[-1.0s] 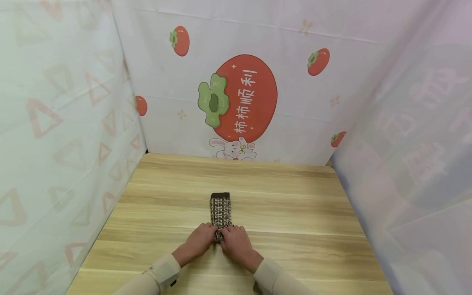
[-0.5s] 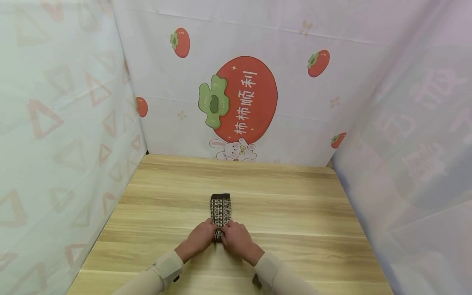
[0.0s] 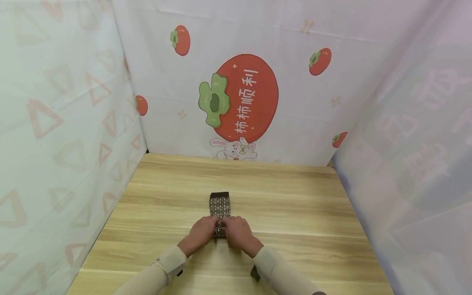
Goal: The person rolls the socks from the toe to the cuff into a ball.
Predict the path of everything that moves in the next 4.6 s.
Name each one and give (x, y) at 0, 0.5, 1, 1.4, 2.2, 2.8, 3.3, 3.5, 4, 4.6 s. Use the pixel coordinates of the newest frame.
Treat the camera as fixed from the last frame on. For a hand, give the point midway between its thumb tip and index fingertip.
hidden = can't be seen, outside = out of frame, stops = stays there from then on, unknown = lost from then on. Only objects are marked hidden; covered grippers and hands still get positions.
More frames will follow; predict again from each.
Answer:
left hand: (214, 228) (214, 227) (215, 232) (216, 232) (216, 231) (217, 228) (217, 227) (217, 226) (217, 221) (219, 219)
right hand: (223, 230) (222, 227) (221, 231) (220, 235) (223, 231) (224, 230) (224, 227) (224, 226) (226, 222) (226, 221)

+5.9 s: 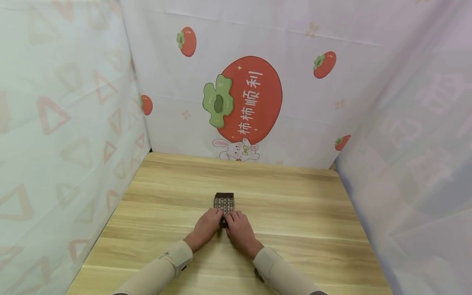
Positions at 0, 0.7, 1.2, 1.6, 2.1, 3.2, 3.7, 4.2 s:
left hand: (219, 220) (221, 219) (220, 217) (220, 215) (222, 210) (222, 212) stops
right hand: (224, 222) (224, 218) (226, 218) (227, 217) (228, 216) (230, 212) (226, 213) (231, 212)

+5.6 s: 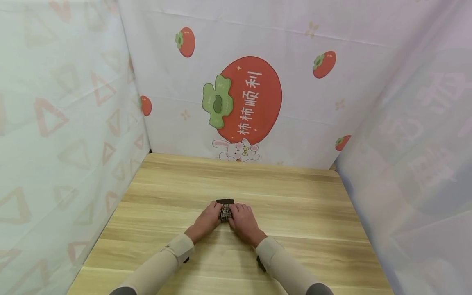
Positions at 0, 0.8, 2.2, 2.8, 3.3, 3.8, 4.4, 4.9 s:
left hand: (220, 216) (220, 213) (222, 208) (220, 209) (221, 213) (224, 219) (226, 219) (230, 210)

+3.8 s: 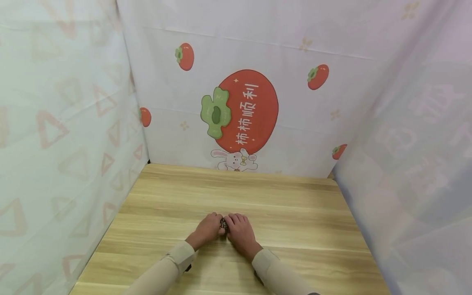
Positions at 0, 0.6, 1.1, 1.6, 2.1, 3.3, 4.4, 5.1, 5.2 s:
pair of brown patterned socks: (223, 224) (223, 225) (230, 219) (231, 218) (231, 218) (227, 215) (227, 211) stops
left hand: (223, 228) (225, 227) (229, 218) (229, 215) (227, 213) stops
right hand: (226, 224) (226, 227) (228, 221) (228, 216) (232, 218) (230, 216) (231, 215) (235, 216) (235, 216)

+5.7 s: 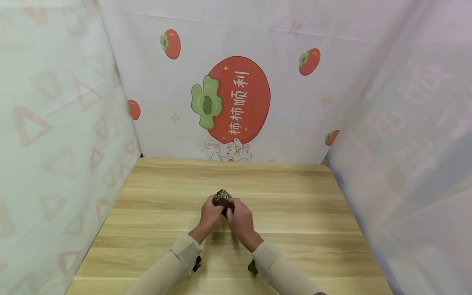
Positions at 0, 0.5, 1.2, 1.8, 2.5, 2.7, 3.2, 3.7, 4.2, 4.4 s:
pair of brown patterned socks: (223, 202) (224, 204) (225, 206) (228, 211) (231, 220) (230, 218) (230, 213) (227, 209) (226, 209) (229, 207)
left hand: (221, 200) (222, 203) (223, 203) (226, 209) (231, 220) (231, 217) (229, 208) (226, 205) (224, 203) (227, 201)
right hand: (228, 205) (229, 206) (231, 204) (232, 204) (234, 203) (236, 204) (236, 207) (237, 212) (236, 218) (228, 224)

